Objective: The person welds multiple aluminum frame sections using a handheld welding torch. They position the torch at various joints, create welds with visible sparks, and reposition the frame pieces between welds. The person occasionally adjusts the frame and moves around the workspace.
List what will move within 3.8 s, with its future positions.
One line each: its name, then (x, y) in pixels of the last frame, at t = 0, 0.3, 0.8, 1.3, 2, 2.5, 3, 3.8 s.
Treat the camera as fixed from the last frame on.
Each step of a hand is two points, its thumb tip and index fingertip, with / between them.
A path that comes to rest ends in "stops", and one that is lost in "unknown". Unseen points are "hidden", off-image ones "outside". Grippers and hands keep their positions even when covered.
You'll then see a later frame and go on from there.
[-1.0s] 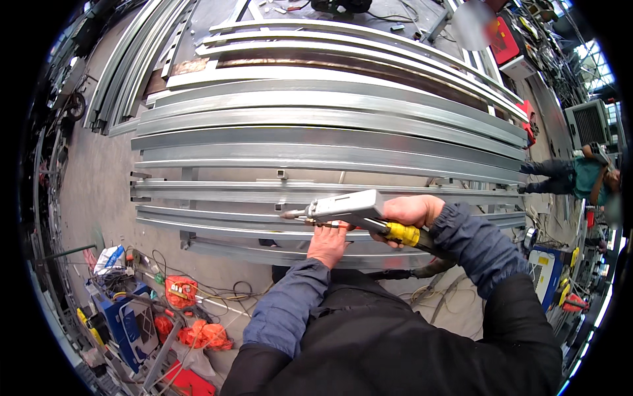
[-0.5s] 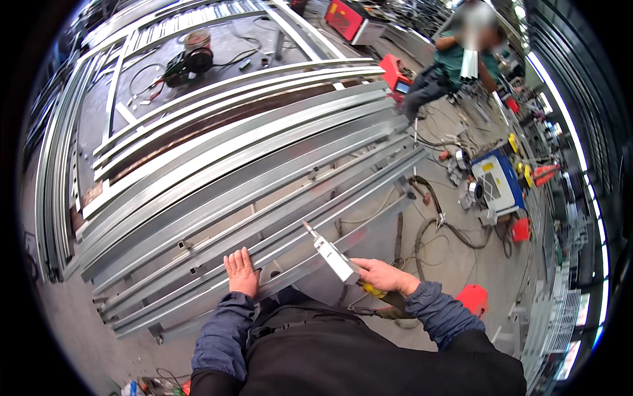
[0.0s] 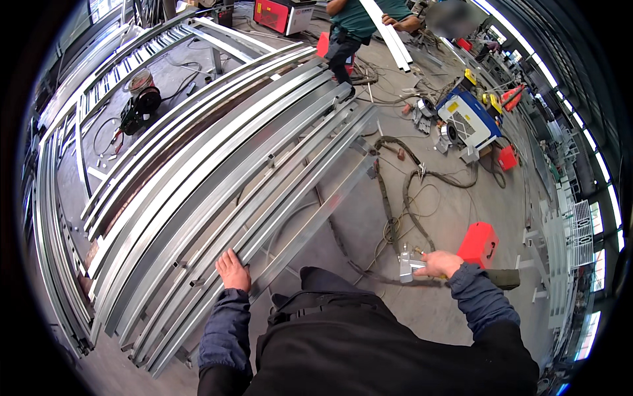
silver handheld welding torch: (408, 266) (388, 244) (361, 185) (351, 183) (353, 175) stops
left hand: (248, 267)/(229, 248) (245, 267)/(227, 249) (299, 211)/(277, 194) stops
right hand: (416, 274)/(424, 263) (402, 253)/(399, 242) (381, 186)/(370, 178) (368, 180)/(357, 174) (369, 172)/(358, 168) (366, 169)/(357, 167) stops

